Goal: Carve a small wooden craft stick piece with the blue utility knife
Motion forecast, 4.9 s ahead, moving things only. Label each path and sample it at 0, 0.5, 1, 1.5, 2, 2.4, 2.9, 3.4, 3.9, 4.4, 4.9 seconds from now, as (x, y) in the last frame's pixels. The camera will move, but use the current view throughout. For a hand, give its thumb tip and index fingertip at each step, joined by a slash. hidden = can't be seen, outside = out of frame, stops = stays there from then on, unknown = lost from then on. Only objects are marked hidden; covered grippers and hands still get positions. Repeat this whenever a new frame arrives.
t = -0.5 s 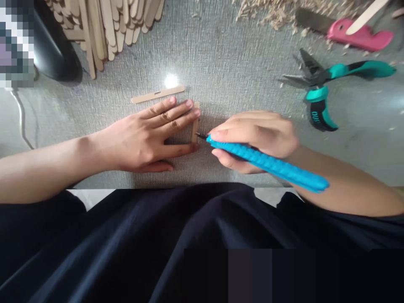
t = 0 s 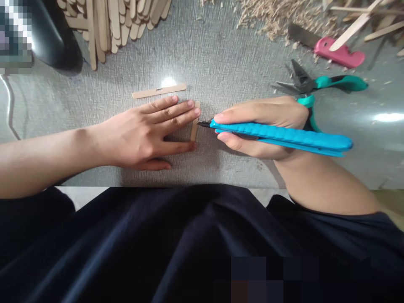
blue utility knife: (278, 136) (274, 138) (274, 136) (274, 137) (276, 137) (277, 137) (279, 137) (272, 157) (261, 160) stops
left hand: (170, 163)/(194, 147) (170, 161)/(192, 147) (171, 162)/(189, 147) (168, 162)/(194, 149) (169, 164)/(195, 148) (172, 161)/(199, 144) stops
right hand: (217, 136)/(208, 125) (214, 138)/(208, 129) (216, 134)/(208, 130) (214, 135)/(209, 127) (216, 135)/(205, 132) (216, 133)/(206, 130) (217, 130)/(207, 128) (212, 144)/(213, 150) (216, 151)/(203, 150) stops

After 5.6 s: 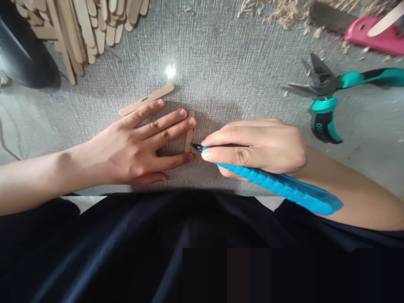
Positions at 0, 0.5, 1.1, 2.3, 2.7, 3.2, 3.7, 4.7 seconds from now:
blue utility knife: (268, 180) (277, 182) (264, 185) (265, 208) (242, 204) (231, 197) (223, 195) (226, 202)
short wooden craft stick piece: (189, 136) (190, 136) (188, 138) (179, 165) (176, 146) (178, 154) stops
left hand: (166, 171)/(191, 155) (168, 173)/(194, 157) (169, 177)/(199, 158) (163, 152)/(160, 156) (158, 146)/(158, 147) (164, 149)/(162, 147) (164, 149)/(162, 147) (167, 155)/(162, 151)
right hand: (212, 160)/(201, 161) (212, 160)/(211, 156) (208, 158)/(202, 149) (213, 190)/(218, 188) (198, 184)/(197, 185) (198, 172)/(187, 177) (195, 171)/(180, 177) (188, 175)/(184, 170)

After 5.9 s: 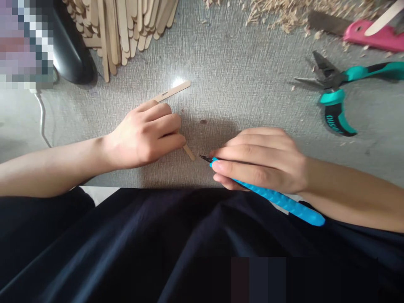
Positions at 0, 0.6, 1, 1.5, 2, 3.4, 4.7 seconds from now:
blue utility knife: (264, 192) (243, 185) (238, 187) (237, 185) (236, 182) (246, 177) (261, 158)
short wooden craft stick piece: (186, 147) (184, 141) (187, 140) stops
left hand: (178, 135)/(171, 144) (187, 158)/(182, 126) (189, 162)/(192, 128) (193, 162)/(195, 120) (194, 163)/(194, 118) (186, 163)/(202, 120) (191, 159)/(198, 115)
right hand: (215, 177)/(215, 172) (203, 168)/(198, 162) (201, 168)/(193, 164) (203, 163)/(194, 160) (202, 162)/(192, 160) (204, 162)/(196, 155) (204, 154)/(196, 143)

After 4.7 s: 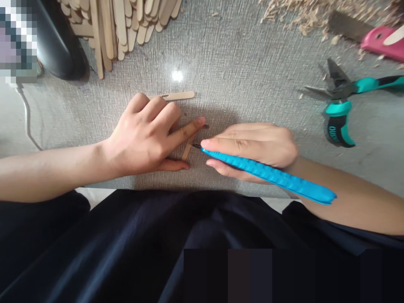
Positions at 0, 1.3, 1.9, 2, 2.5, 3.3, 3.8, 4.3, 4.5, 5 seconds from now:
blue utility knife: (265, 173) (259, 178) (260, 178) (260, 178) (260, 179) (268, 175) (254, 184) stops
left hand: (191, 165)/(200, 118) (189, 173)/(204, 120) (187, 169)/(205, 118) (187, 169)/(205, 118) (186, 165)/(196, 119) (177, 176)/(215, 155) (181, 180)/(214, 156) (183, 181)/(217, 154) (185, 182)/(215, 153) (186, 187)/(215, 154)
right hand: (205, 161)/(198, 151) (206, 158)/(201, 153) (207, 159)/(199, 155) (207, 159)/(200, 154) (210, 160)/(200, 156) (212, 158)/(206, 154) (209, 163)/(202, 157) stops

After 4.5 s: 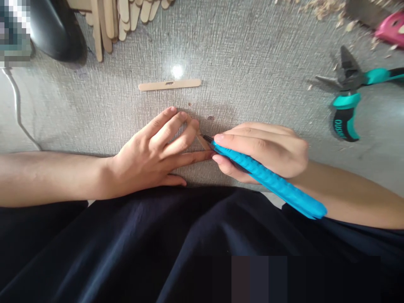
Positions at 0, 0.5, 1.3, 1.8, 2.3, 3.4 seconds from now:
blue utility knife: (265, 177) (265, 177) (260, 180) (259, 183) (260, 185) (285, 185)
left hand: (187, 177)/(220, 146) (187, 182)/(220, 146) (188, 182)/(207, 146) (187, 186)/(212, 144) (188, 182)/(209, 145) (187, 177)/(216, 148)
right hand: (213, 156)/(211, 147) (213, 156)/(210, 147) (215, 154)/(211, 153) (216, 156)/(215, 154) (217, 159)/(214, 158) (225, 155)/(223, 150)

